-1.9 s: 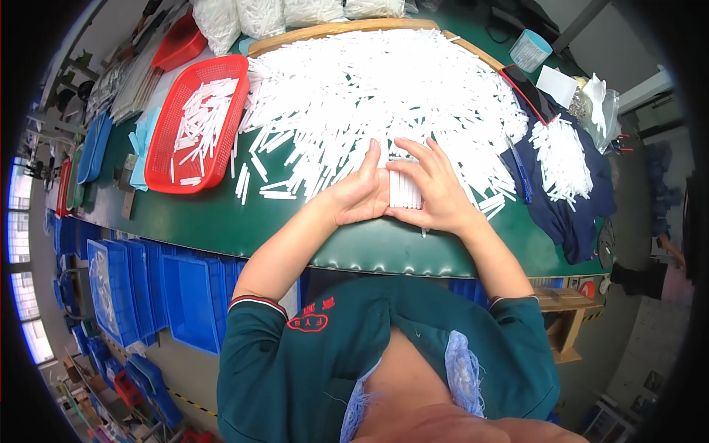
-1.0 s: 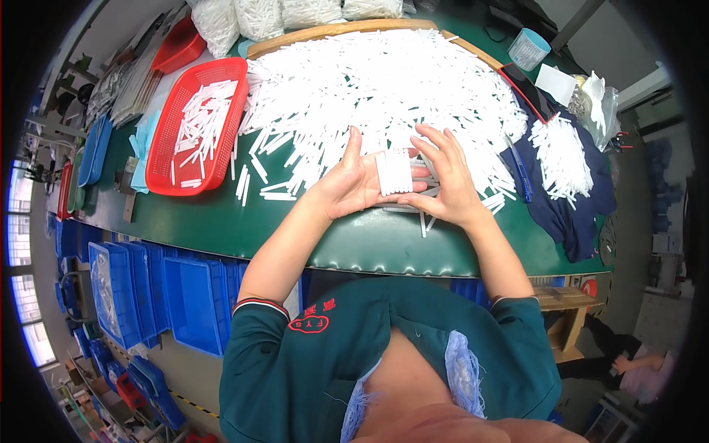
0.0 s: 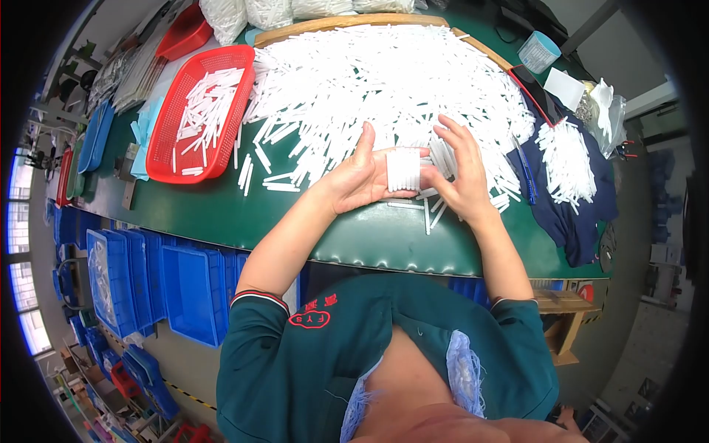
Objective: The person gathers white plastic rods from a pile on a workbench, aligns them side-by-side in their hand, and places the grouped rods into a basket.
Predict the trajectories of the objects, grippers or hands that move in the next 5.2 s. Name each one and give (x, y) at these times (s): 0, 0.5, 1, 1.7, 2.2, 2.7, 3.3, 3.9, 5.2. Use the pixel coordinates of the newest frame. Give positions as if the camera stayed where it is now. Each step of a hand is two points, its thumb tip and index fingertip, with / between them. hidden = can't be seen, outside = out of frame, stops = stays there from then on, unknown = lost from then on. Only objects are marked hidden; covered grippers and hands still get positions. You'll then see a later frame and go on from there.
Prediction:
bunch of white plastic rods: (403, 169) (404, 170) (404, 170) (403, 170) (403, 170) (402, 167) (400, 163) (204, 111) hidden
right hand: (419, 177)/(434, 131) (443, 150)/(453, 123) (444, 150)/(453, 122) unknown

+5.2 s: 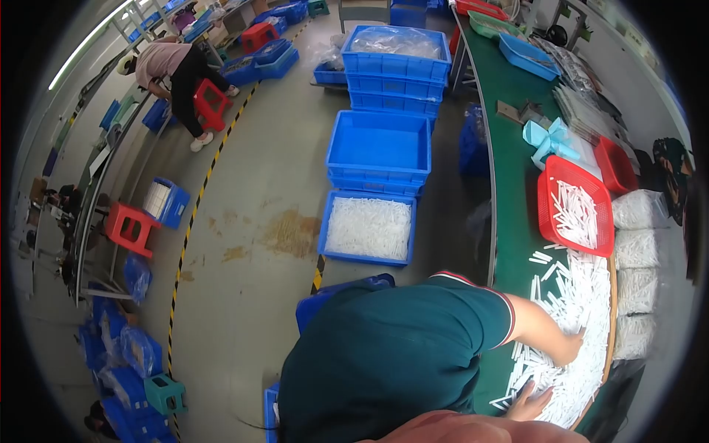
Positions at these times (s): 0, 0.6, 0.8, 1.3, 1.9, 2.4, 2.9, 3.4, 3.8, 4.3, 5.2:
bunch of white plastic rods: hidden hidden hidden hidden (538, 400) (538, 389) (539, 383) stops
left hand: (556, 364)/(563, 353) (548, 406)/(541, 395) (539, 413)/(532, 408) (538, 411)/(534, 409) (539, 409)/(533, 406) (538, 397)/(533, 400) (543, 384)/(539, 393) (540, 384)/(540, 392) (569, 365)/(546, 396) (576, 355)/(550, 394) (576, 348)/(545, 396)
right hand: (533, 383)/(553, 386) (553, 405)/(564, 408) (553, 411)/(564, 405) (533, 391)/(566, 402) (531, 391)/(565, 398) (525, 388)/(563, 392) (529, 392)/(563, 394) (520, 390)/(562, 390) (526, 396)/(567, 398) (523, 396)/(556, 393) (547, 435)/outside

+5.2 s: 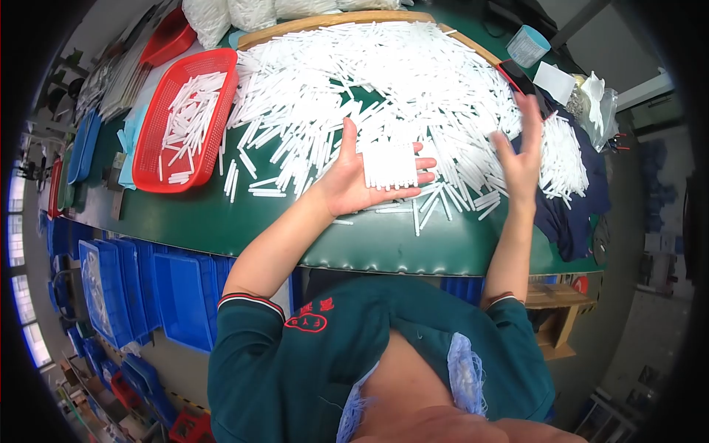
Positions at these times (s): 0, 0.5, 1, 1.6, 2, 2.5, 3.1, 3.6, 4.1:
bunch of white plastic rods: (390, 165) (393, 178) (397, 178) (399, 181) (399, 181) (400, 182) (396, 180) (396, 177) (403, 184)
left hand: (341, 114)/(420, 146) (355, 124)/(422, 155) (347, 120)/(426, 155) unknown
right hand: (490, 135)/(528, 102) (382, 208)/(388, 148) (413, 196)/(429, 126) (410, 205)/(412, 152) (413, 201)/(416, 156) (415, 202)/(415, 155) (417, 200)/(419, 154) (422, 193)/(423, 142) (410, 194)/(413, 151)

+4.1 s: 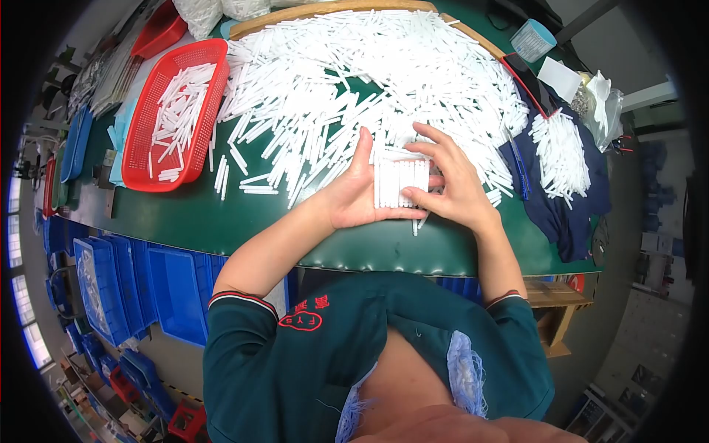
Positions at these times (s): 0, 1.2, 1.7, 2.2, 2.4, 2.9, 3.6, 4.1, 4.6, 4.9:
left hand: (357, 121)/(430, 161) (366, 129)/(426, 161) (368, 129)/(429, 163) (406, 161)/(428, 171) (406, 166)/(422, 174) (384, 134)/(431, 169) (378, 132)/(427, 158) (409, 166)/(420, 167) (411, 171)/(417, 167) (412, 173)/(416, 169)
right hand: (409, 193)/(413, 148) (423, 173)/(427, 166) (429, 168)/(433, 166) (439, 162)/(442, 157) (443, 156)/(447, 152) (453, 147)/(461, 130) (406, 202)/(409, 151) (411, 181)/(419, 127) (425, 164)/(421, 154) (428, 165)/(427, 160)

